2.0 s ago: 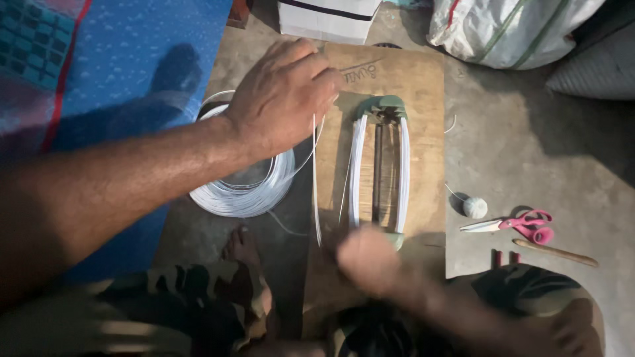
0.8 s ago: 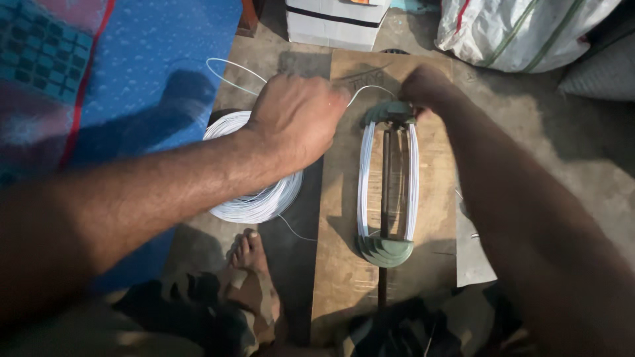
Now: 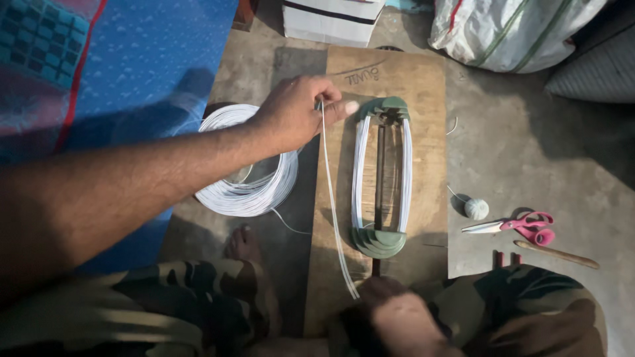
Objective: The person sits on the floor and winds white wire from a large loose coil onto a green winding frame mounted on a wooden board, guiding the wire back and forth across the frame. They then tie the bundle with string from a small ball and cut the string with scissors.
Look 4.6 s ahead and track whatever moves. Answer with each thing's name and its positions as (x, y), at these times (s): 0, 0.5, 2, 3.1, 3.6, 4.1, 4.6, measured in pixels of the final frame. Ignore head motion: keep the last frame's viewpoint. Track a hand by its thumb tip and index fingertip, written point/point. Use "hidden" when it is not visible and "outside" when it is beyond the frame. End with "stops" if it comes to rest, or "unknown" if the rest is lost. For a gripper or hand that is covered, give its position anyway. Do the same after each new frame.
white wire strand: (330, 193) (354, 134) (358, 169) (348, 70) (313, 196) (360, 152) (356, 78)
left hand: (349, 110)/(331, 109) (334, 179)/(308, 179) (335, 174)/(308, 176) (312, 81)/(306, 81) (324, 133)/(331, 129) (334, 172)/(307, 171) (304, 119)/(305, 120)
right hand: (381, 312)/(384, 311) (437, 193)/(439, 192) (411, 258)/(411, 260) (375, 89)/(385, 85) (349, 276)/(347, 267) (431, 216)/(429, 225) (413, 102)/(413, 108)

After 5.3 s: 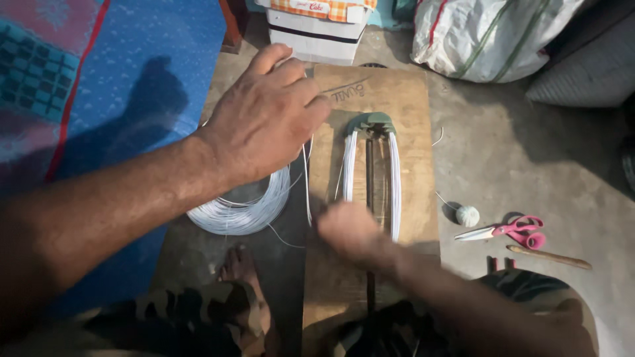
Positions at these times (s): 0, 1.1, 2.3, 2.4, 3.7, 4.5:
white wire strand: (307, 178) (333, 126) (347, 152) (340, 148) (321, 217) (341, 152)
left hand: (307, 116)/(312, 108) (280, 186)/(284, 182) (314, 137)/(296, 140) (311, 160)/(301, 157) (331, 153)/(332, 148) (321, 179)/(308, 195)
right hand: (341, 236)/(341, 236) (394, 115)/(395, 120) (406, 248)/(411, 249) (414, 209)/(417, 212) (369, 335)/(367, 329) (413, 161)/(422, 164)

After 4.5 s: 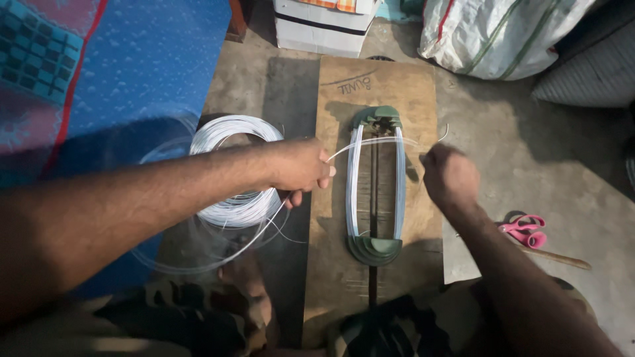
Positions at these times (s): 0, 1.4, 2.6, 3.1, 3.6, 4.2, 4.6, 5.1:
white wire strand: (352, 145) (340, 165) (321, 130) (337, 166) (349, 136) (315, 115) (307, 194) (346, 153)
left hand: (333, 171)/(320, 186) (329, 110)/(320, 142) (298, 109)/(305, 105) (338, 138)/(316, 145) (317, 186)/(310, 187) (282, 125)/(283, 125) (312, 124)/(309, 118) (332, 185)/(303, 187)
right hand: (423, 156)/(432, 159) (399, 278)/(400, 275) (347, 150)/(348, 150) (396, 274)/(395, 268) (422, 144)/(431, 146) (344, 130)/(356, 116) (349, 299)/(338, 284) (416, 213)/(419, 219)

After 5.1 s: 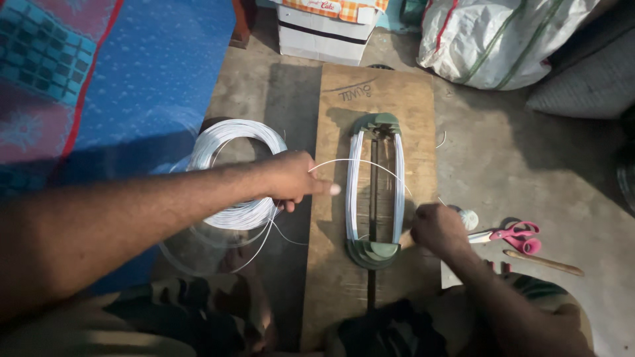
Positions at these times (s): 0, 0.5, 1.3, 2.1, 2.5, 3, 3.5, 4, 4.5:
white wire strand: (347, 160) (347, 112) (304, 203) (350, 124) (336, 118) (297, 189) (356, 142) (356, 109) (330, 118)
left hand: (334, 191)/(305, 192) (306, 114)/(310, 112) (327, 122)/(324, 112) (300, 142)/(305, 140) (301, 107)/(309, 103) (319, 111)/(315, 98) (329, 145)/(312, 164) (302, 131)/(304, 128) (285, 120)/(292, 110)
right hand: (415, 220)/(418, 226) (404, 121)/(406, 128) (353, 330)/(354, 321) (431, 151)/(437, 153) (374, 105)/(383, 105) (345, 292)/(342, 283) (409, 252)/(414, 250) (424, 149)/(433, 151) (365, 112)/(374, 105)

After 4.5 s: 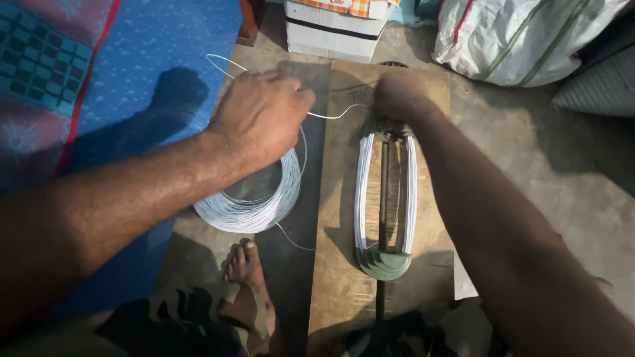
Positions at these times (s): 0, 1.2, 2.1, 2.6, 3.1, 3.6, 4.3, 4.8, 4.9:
white wire strand: (332, 117) (353, 133) (310, 167) (356, 165) (350, 129) (335, 106) (328, 199) (356, 137) (351, 127)
left hand: (285, 121)/(292, 111) (310, 152)/(307, 153) (292, 113)/(295, 110) (336, 150)/(320, 171) (299, 142)/(301, 138) (283, 109)/(293, 96) (335, 119)/(320, 115) (313, 190)/(306, 181) (284, 143)/(286, 140)
right hand: (370, 109)/(379, 100) (441, 186)/(443, 192) (352, 213)/(355, 212) (412, 274)/(411, 270) (441, 177)/(443, 180) (376, 104)/(386, 104) (385, 320)/(374, 297) (436, 195)/(438, 199) (440, 160)/(449, 164)

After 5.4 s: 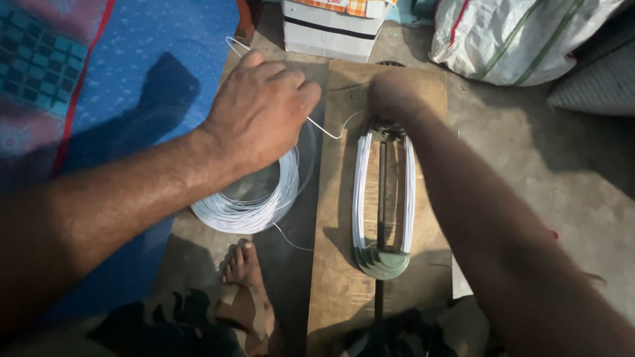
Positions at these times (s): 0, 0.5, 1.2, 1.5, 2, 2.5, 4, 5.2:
white wire strand: (327, 133) (306, 215) (354, 142) (334, 85) (314, 93) (326, 178) (317, 197) (350, 110)
left hand: (293, 110)/(298, 107) (335, 124)/(327, 108) (334, 171)/(316, 168) (277, 97)/(279, 97) (272, 68)/(275, 59) (326, 79)/(313, 80) (327, 121)/(324, 110) (297, 125)/(297, 121)
right hand: (365, 109)/(370, 99) (364, 327)/(355, 311) (429, 168)/(436, 172) (418, 122)/(420, 130) (339, 143)/(348, 136) (403, 307)/(397, 293) (360, 297)/(350, 280) (427, 134)/(430, 134)

